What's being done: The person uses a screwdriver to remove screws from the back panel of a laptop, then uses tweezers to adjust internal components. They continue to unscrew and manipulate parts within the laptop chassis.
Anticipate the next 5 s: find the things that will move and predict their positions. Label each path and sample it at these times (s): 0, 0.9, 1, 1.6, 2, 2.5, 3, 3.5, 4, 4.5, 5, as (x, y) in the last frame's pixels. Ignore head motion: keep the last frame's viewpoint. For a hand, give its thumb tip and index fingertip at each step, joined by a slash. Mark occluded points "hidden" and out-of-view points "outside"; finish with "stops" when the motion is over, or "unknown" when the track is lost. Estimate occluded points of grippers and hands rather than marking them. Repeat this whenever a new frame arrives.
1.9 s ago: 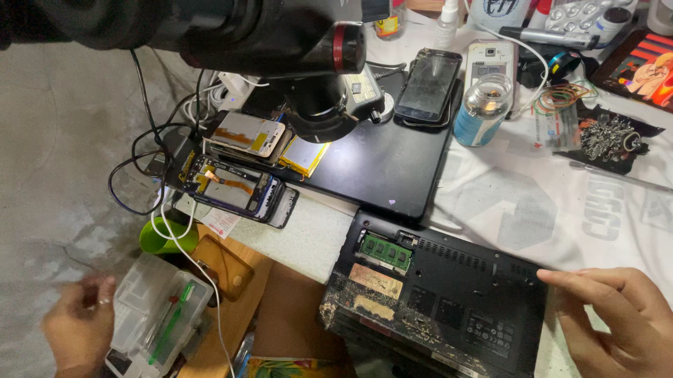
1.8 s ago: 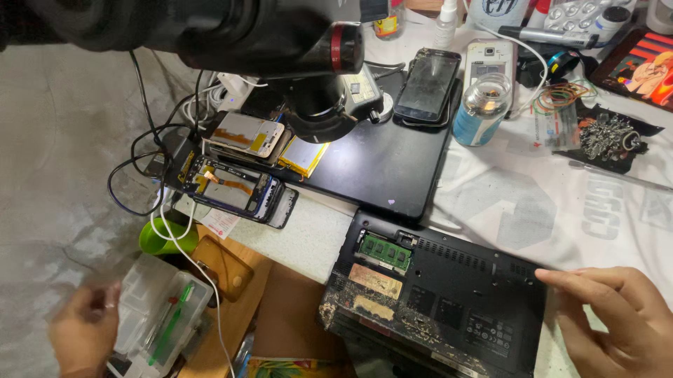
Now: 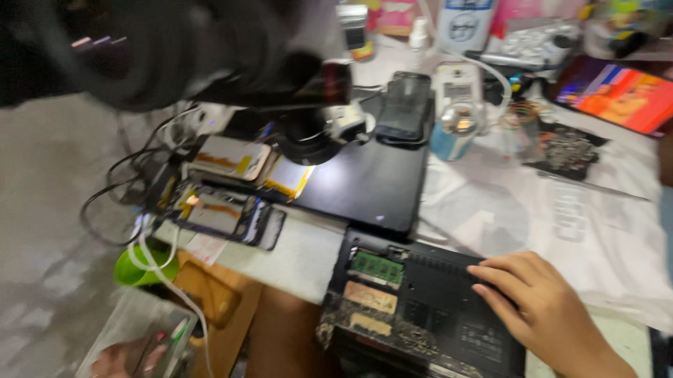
clear plastic hinged box: (137, 336) (122, 366) (122, 363) (304, 316) (515, 244) (522, 186) (534, 190) stops
silver screwdriver with red cap: (148, 355) (148, 355) (148, 355) outside (500, 284) (508, 197) (516, 201) (518, 209) (433, 309) (301, 228) (297, 221)
left hand: (176, 369)/(154, 345) (180, 364)/(174, 332) (185, 368)/(182, 336) outside (481, 324)/(511, 298) (505, 250)/(527, 226) (387, 282)/(393, 266) (336, 292)/(331, 275) (389, 307)/(400, 293) (323, 242)/(304, 222) (309, 234)/(307, 220)
right hand: (480, 292)/(477, 271) (470, 290)/(468, 269) (470, 290)/(467, 270) (471, 292)/(466, 273) (629, 222)/(598, 220) (585, 221)/(595, 208) (561, 225)/(563, 210) (548, 224)/(554, 221) (477, 333)/(484, 317) (420, 358)/(423, 287) (412, 353)/(414, 285)

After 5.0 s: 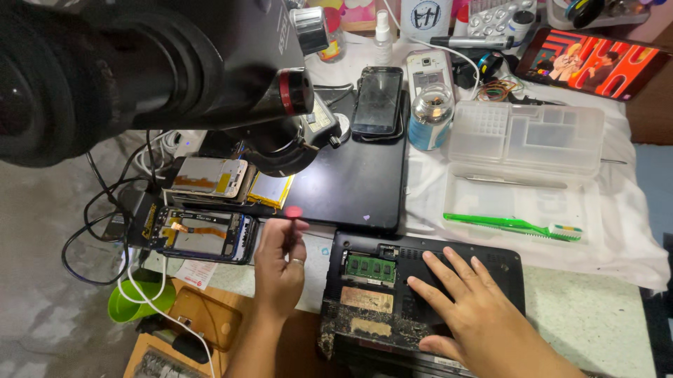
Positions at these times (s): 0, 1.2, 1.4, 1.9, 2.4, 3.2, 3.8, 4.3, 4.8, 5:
silver screwdriver with red cap: (291, 229) (302, 258) (304, 255) (285, 247) (310, 239) (313, 239) (316, 240) hidden hidden hidden
left hand: (305, 240)/(302, 227) (309, 254)/(305, 247) (308, 253)/(305, 246) (305, 247)/(299, 238) (326, 246)/(306, 224) (327, 244)/(311, 221) (330, 245)/(317, 221) (321, 246)/(324, 245) (332, 240)/(320, 241) (339, 246)/(322, 242)
right hand: (419, 350)/(414, 281) outside/(403, 333) outside/(404, 337) outside/(404, 341) outside/(403, 343) stops

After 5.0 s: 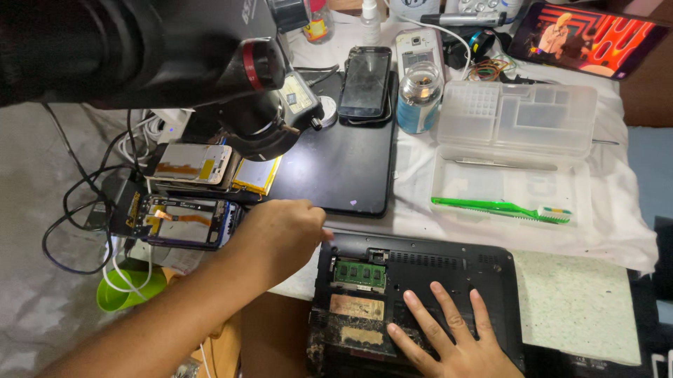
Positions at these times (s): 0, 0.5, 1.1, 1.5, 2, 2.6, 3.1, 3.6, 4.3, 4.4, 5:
left hand: (326, 235)/(309, 231) (316, 234)/(305, 236) (319, 236)/(297, 232) (328, 238)/(330, 223) (320, 230)/(326, 202) (316, 234)/(322, 210) (314, 237)/(318, 224) (312, 234)/(309, 225) (316, 240)/(309, 226) stops
right hand: (408, 368)/(391, 327) (407, 370)/(391, 327) (405, 374)/(390, 331) (404, 371)/(389, 330) (405, 372)/(389, 330) (410, 354)/(408, 305) (369, 285)/(378, 283) (375, 281)/(381, 284) stops

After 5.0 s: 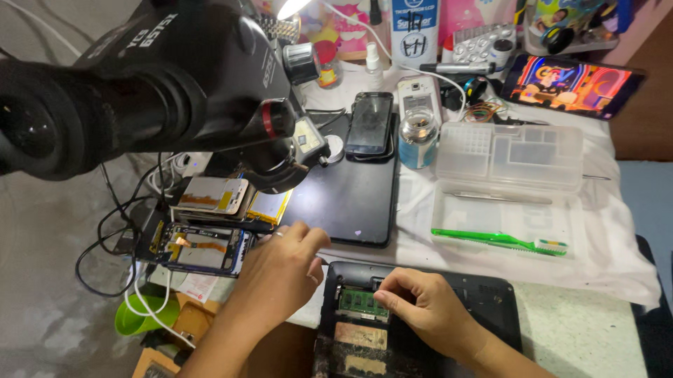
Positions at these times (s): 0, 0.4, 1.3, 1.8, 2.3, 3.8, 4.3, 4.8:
silver screwdriver with red cap: (319, 261) (321, 264) (292, 268) (337, 267) (335, 260) (334, 257) (362, 232) (448, 206)
black laptop with exposed green RAM: (419, 332) (419, 332) (419, 332) (419, 332) (419, 332) (419, 332) (419, 332) (416, 317)
left hand: (320, 259)/(319, 246) (313, 256)/(314, 251) (299, 268)/(294, 262) (324, 276)/(324, 265) (328, 266)/(325, 259) (327, 267)/(322, 251) (357, 246)/(351, 232) (430, 217)/(428, 203)
right hand: (378, 296)/(383, 299) (378, 294)/(380, 297) (380, 292)/(382, 295) (377, 296)/(372, 274) (379, 292)/(377, 288) (381, 291)/(377, 289) (380, 291)/(377, 288) (375, 281)/(379, 274)

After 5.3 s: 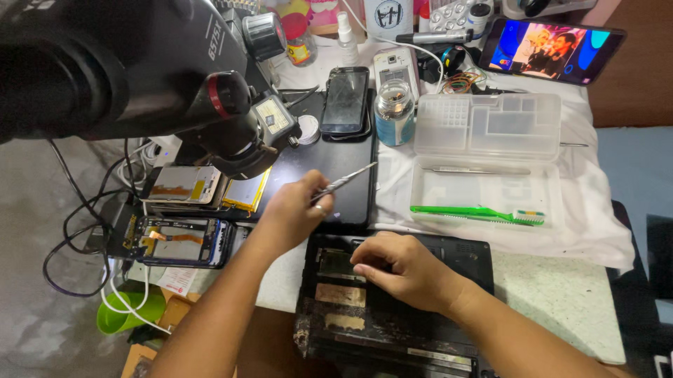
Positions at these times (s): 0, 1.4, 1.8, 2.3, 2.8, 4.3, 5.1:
silver screwdriver with red cap: (339, 184) (323, 242) (336, 248) (341, 249) (342, 250) hidden hidden
left hand: (332, 199)/(324, 191) (305, 255)/(316, 252) (312, 257)/(324, 253) (315, 258)/(329, 253) (315, 259)/(330, 253) (330, 257)/(344, 245) (331, 253)/(337, 246)
right hand: (359, 272)/(359, 265) (370, 283)/(373, 268) stops

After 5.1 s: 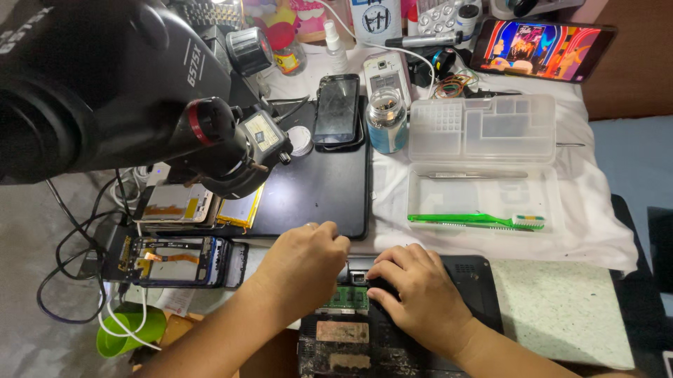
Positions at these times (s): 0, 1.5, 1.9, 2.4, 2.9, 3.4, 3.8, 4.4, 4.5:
left hand: (328, 266)/(334, 259) (330, 277)/(320, 275) (333, 271)/(328, 275) (334, 268)/(327, 265) (328, 286)/(318, 286) (340, 278)/(332, 281) (360, 275)/(350, 274) (344, 286)/(333, 283) (347, 283)/(335, 280)

